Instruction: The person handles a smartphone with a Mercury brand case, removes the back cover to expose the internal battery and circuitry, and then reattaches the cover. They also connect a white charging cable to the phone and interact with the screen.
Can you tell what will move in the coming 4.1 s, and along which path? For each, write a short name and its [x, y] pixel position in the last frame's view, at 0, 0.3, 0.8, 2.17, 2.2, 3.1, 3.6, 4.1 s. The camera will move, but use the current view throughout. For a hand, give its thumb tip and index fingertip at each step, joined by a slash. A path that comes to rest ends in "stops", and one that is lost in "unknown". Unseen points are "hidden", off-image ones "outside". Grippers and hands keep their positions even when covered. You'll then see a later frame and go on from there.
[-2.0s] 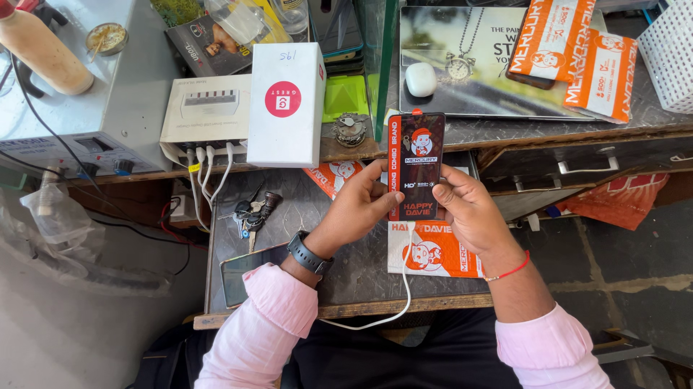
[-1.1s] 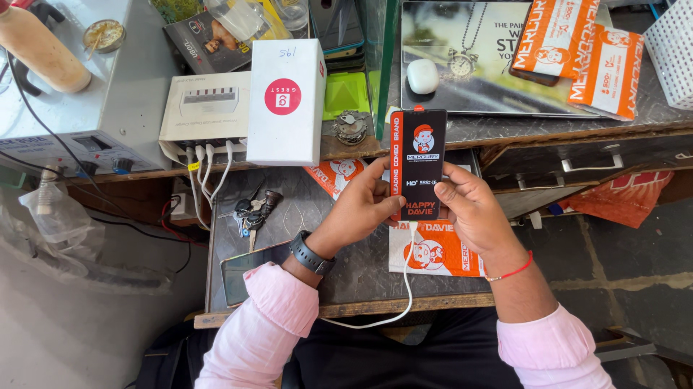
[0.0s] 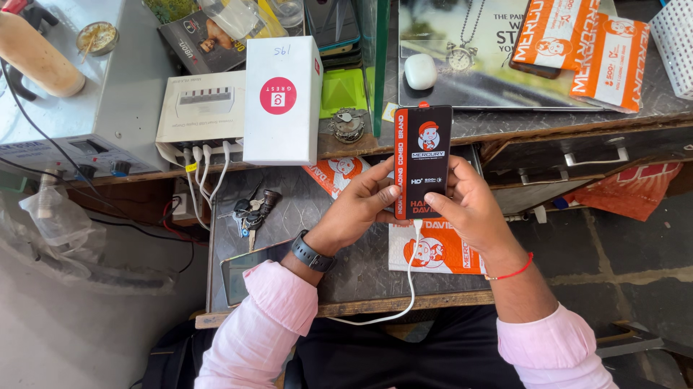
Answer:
smartphone with Mercury-branded screen film: [422, 162] [421, 164] [413, 179] [415, 182] [415, 182] [420, 175] [417, 182] [425, 180]
white charging cable: [412, 299] [411, 300] [402, 310] [400, 308] [399, 308] [392, 321] [389, 333] [388, 331]
left hand: [399, 187]/[408, 155] [399, 190]/[406, 157] [406, 198]/[399, 148] [406, 201]/[399, 150] [406, 201]/[399, 150] [362, 242]/[351, 195] [279, 300]/[274, 252] [339, 205]/[327, 167]
right hand: [426, 194]/[425, 155] [436, 190]/[425, 157] [442, 184]/[428, 161] [440, 187]/[432, 172] [441, 187]/[433, 172] [439, 187]/[435, 156] [432, 194]/[429, 165] [439, 194]/[435, 165]

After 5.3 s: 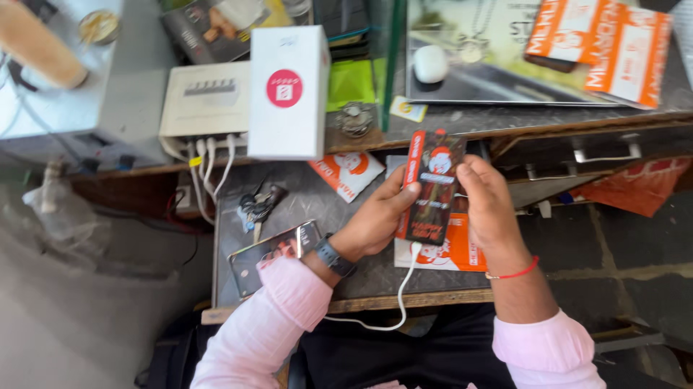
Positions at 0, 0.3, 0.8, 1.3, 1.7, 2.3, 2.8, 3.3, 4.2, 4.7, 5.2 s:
smartphone with Mercury-branded screen film: [431, 188] [434, 199] [433, 200] [433, 193] [420, 182] [411, 184] [419, 178] stops
left hand: [418, 185]/[431, 166] [426, 194]/[437, 176] [431, 203]/[437, 177] [416, 185]/[436, 164] [405, 175]/[421, 156] [395, 169]/[412, 156] [394, 173]/[412, 150] [380, 172]/[417, 157] [383, 175]/[423, 164] [379, 174]/[423, 164] [381, 180]/[422, 163]
right hand: [462, 166]/[444, 163] [473, 159]/[452, 170] [453, 169]/[446, 172] [459, 171]/[469, 136] [432, 196]/[458, 138] [447, 179]/[443, 162] [444, 181]/[429, 175] [448, 181]/[437, 170] [423, 218]/[428, 173] [421, 219]/[426, 172] [414, 228]/[425, 172]

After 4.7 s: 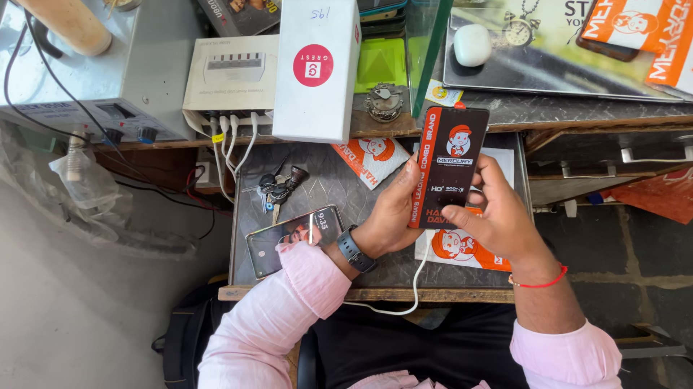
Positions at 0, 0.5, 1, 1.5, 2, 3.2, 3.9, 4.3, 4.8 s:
smartphone with Mercury-branded screen film: [449, 168] [451, 168] [457, 168] [453, 175] [464, 184] [455, 175] stops
left hand: [409, 159]/[457, 151] [411, 165]/[456, 150] [416, 162]/[462, 157] [411, 173]/[458, 173] [423, 184]/[457, 172] [411, 175]/[458, 173] [410, 171]/[458, 172] [411, 172]/[463, 176] [412, 172]/[464, 176]
right hand: [449, 209]/[458, 160] [440, 218]/[457, 160] [452, 209]/[461, 159] [458, 200]/[464, 178] [465, 196]/[470, 182] [460, 213]/[465, 159] [460, 222]/[465, 159] [458, 222]/[464, 157] [458, 215]/[465, 160]

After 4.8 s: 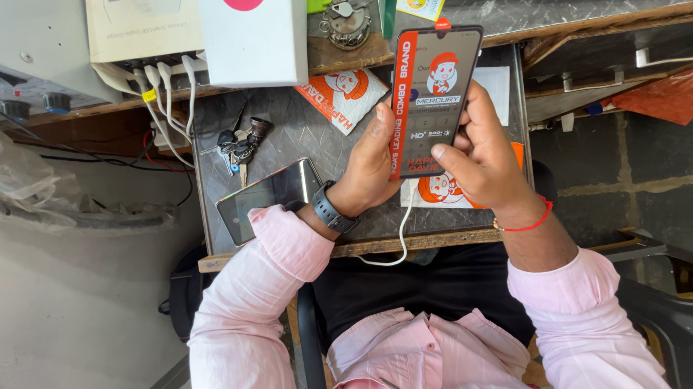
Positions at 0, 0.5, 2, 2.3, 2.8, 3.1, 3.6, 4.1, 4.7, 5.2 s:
smartphone with Mercury-branded screen film: [434, 103] [439, 106] [451, 117] [456, 123] [464, 131] [456, 127] [451, 118] [446, 113] stops
white charging cable: [404, 249] [405, 249] [408, 256] [409, 259] [406, 263] [405, 260] [404, 258] stops
left hand: [377, 104]/[443, 101] [381, 107]/[444, 98] [405, 117]/[454, 100] [413, 121]/[461, 111] [419, 126]/[469, 126] [413, 119]/[460, 112] [401, 112]/[450, 101] [393, 108]/[448, 100] stops
right hand: [439, 150]/[443, 79] [446, 135]/[445, 91] [477, 108]/[449, 109] [485, 103]/[465, 100] [489, 99]/[474, 96] [488, 123]/[509, 62] [457, 133]/[450, 102] [477, 122]/[474, 104] [482, 118]/[482, 96] [443, 143]/[462, 84]

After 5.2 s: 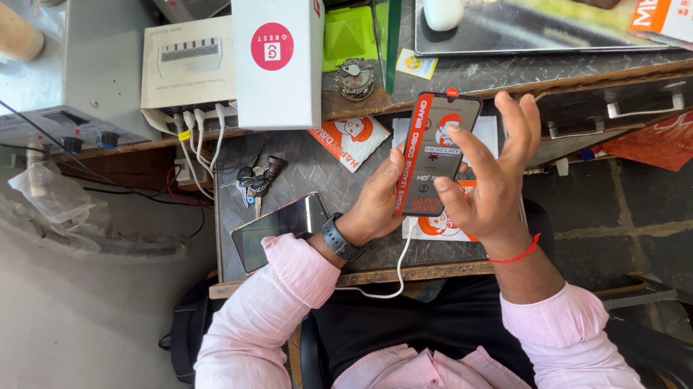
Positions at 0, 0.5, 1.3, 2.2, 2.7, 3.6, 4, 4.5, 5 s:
right hand: [437, 179]/[451, 131] [429, 180]/[447, 127] [452, 178]/[440, 158] [423, 184]/[461, 124] [440, 167]/[475, 120] [456, 158]/[470, 119] [450, 168]/[464, 133] [452, 164]/[466, 134] [441, 175]/[446, 146]

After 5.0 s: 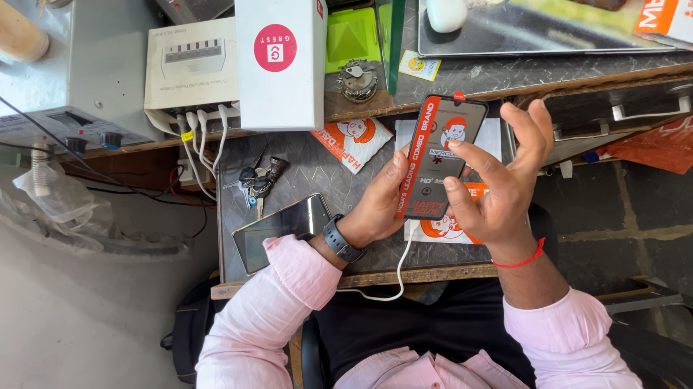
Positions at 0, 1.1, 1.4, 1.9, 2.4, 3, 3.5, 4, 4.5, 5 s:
right hand: [445, 177]/[450, 148] [438, 183]/[449, 140] [449, 171]/[458, 140] [445, 169]/[462, 127] [418, 189]/[466, 120] [443, 177]/[474, 123] [450, 168]/[468, 127] [472, 151]/[513, 109] [419, 199]/[466, 123] [451, 174]/[483, 122]

